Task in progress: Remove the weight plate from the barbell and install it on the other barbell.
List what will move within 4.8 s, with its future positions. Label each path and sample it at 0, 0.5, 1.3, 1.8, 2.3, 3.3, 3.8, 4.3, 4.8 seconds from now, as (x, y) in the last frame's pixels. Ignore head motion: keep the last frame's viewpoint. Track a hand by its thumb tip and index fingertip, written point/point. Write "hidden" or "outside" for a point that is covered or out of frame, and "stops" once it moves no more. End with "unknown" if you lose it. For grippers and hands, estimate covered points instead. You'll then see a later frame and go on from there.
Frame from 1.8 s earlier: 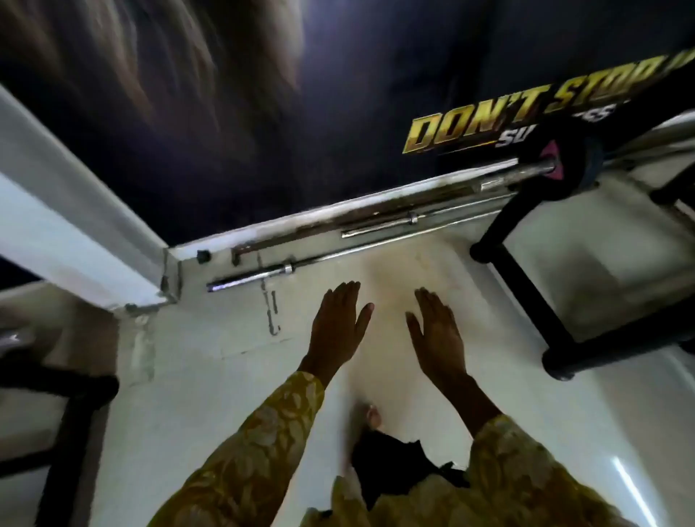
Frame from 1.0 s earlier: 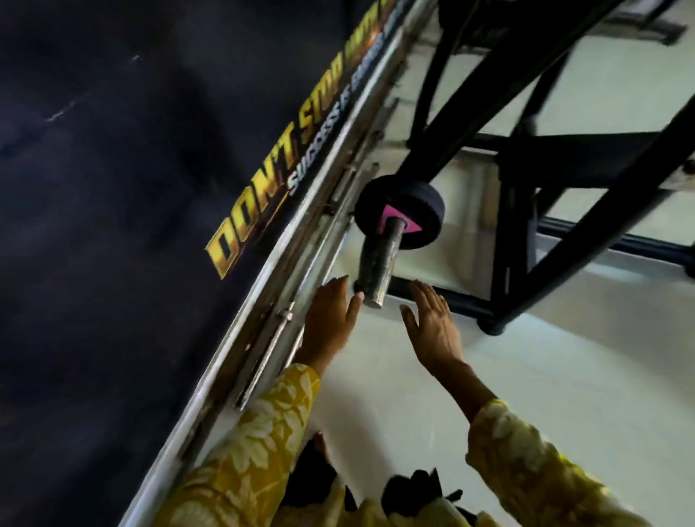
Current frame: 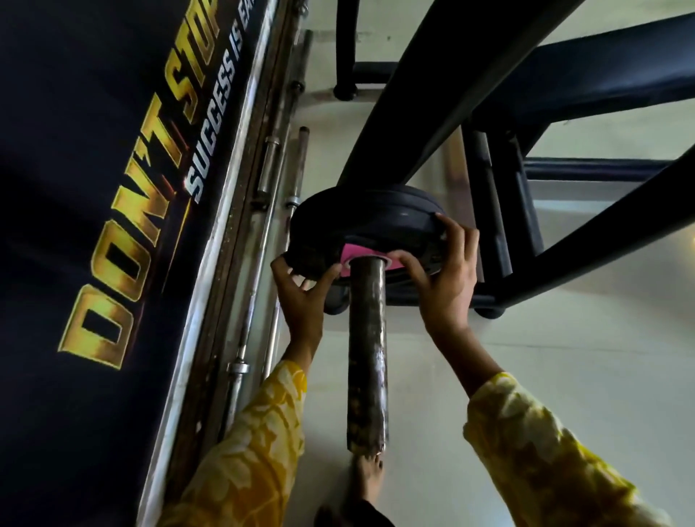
black weight plate with pink triangle: (367, 250) (370, 288) outside hidden hidden hidden hidden hidden hidden
left hand: (342, 269)/(302, 249) (332, 315)/(301, 285) outside unknown
right hand: (394, 247)/(436, 216) (412, 300)/(436, 270) outside unknown

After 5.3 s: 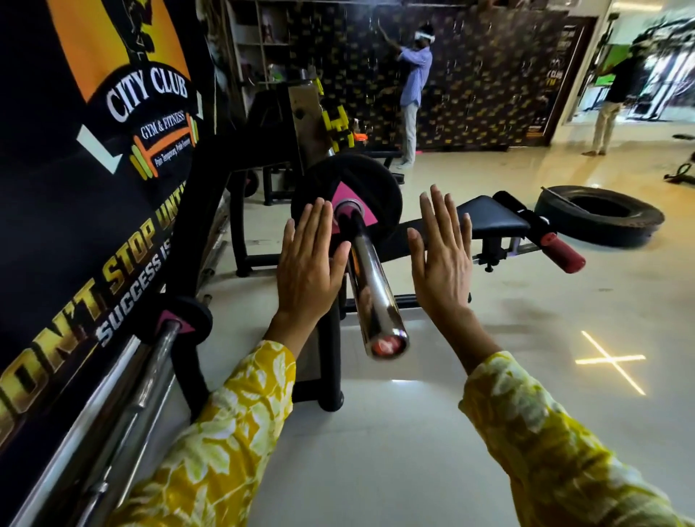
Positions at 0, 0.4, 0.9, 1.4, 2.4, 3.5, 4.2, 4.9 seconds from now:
black weight plate with pink triangle: (173, 322) (173, 322) (173, 322) (173, 322) (176, 320) (126, 431) (122, 484) (383, 359)
left hand: (346, 236)/(325, 203) (347, 422)/(311, 359) outside/(130, 510) (63, 468)/(65, 444) (154, 332)/(148, 328) (91, 445)/(90, 443) (51, 521)/(74, 472) (333, 383)/(311, 347)
right hand: (413, 226)/(427, 191) (410, 434)/(422, 359) outside/(222, 492) (74, 473)/(116, 426) (187, 318)/(204, 304) (157, 428)/(165, 407) (143, 492)/(204, 437) (446, 358)/(466, 308)

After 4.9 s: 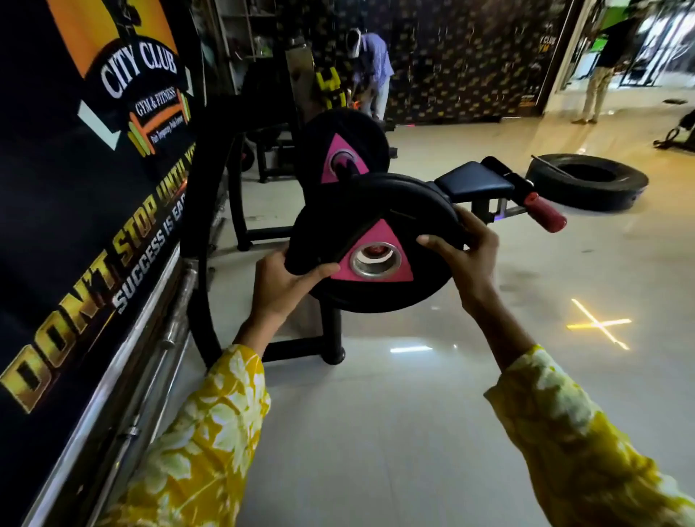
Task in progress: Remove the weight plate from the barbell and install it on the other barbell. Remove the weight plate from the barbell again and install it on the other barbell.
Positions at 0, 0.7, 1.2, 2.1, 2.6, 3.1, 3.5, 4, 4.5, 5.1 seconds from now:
black weight plate with pink triangle: (374, 249) (374, 224) (357, 186) (345, 157) (346, 162) (346, 162) (346, 162) (346, 162) hidden hidden
left hand: (338, 262)/(319, 246) (352, 209)/(342, 170) (339, 179)/(323, 148) (331, 152)/(319, 126) (333, 168)/(319, 145) (351, 235)/(330, 205) (393, 361)/(372, 315) (546, 427)/(513, 383) (633, 323)/(616, 305) (638, 225)/(628, 222)
right hand: (417, 235)/(434, 209) (403, 214)/(421, 174) (377, 177)/(391, 146) (361, 146)/(371, 119) (382, 168)/(389, 143) (413, 244)/(418, 208) (427, 374)/(444, 325) (556, 430)/(566, 393) (665, 332)/(677, 317) (657, 228)/(665, 225)

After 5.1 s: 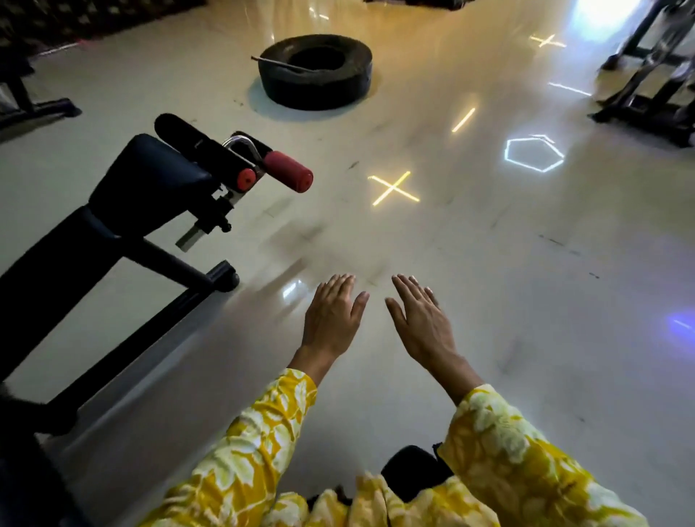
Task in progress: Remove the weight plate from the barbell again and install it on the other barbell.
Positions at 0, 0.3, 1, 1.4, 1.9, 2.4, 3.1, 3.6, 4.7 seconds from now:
left hand: (363, 291)/(350, 274) (377, 183)/(366, 172) (330, 55)/(320, 55) (286, 28)/(277, 29) (201, 20)/(191, 23) (99, 22)/(88, 26) outside outside outside
right hand: (388, 296)/(396, 271) (396, 186)/(402, 173) (342, 48)/(343, 46) (296, 23)/(296, 22) (210, 15)/(206, 15) (105, 14)/(99, 15) outside outside outside

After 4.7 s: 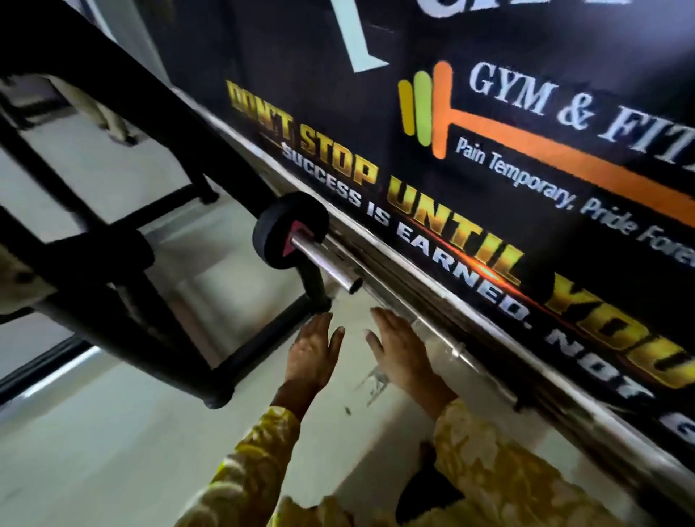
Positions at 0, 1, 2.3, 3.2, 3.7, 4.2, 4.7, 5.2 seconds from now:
black weight plate with red-pink triangle: (295, 233) (293, 234) (370, 304) outside outside outside outside outside
left hand: (342, 328)/(331, 310) (284, 252)/(260, 260) (356, 328)/(334, 321) outside outside unknown
right hand: (367, 326)/(373, 301) (308, 216)/(314, 198) (391, 286)/(391, 267) outside/(116, 477) outside outside outside outside

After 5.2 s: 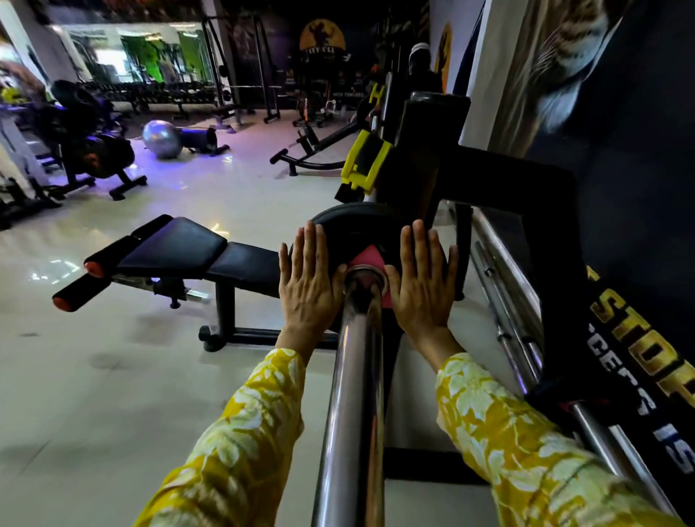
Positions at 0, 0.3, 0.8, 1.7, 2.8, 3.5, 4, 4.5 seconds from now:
black weight plate with red-pink triangle: (366, 274) (366, 257) (365, 262) (369, 268) (369, 268) hidden hidden hidden
black weight plate with red-pink triangle: (576, 402) (576, 402) (576, 402) (576, 402) (576, 402) (576, 402) (578, 397) (590, 412)
left hand: (334, 256)/(308, 224) (339, 246)/(317, 214) (333, 250)/(317, 215) outside outside (620, 433)/(586, 401) (556, 409)/(532, 394) (568, 419)/(551, 404)
right hand: (391, 260)/(415, 226) (389, 246)/(410, 214) (389, 247)/(409, 211) outside outside (667, 429)/(661, 410) (604, 403)/(611, 388) (615, 422)/(625, 408)

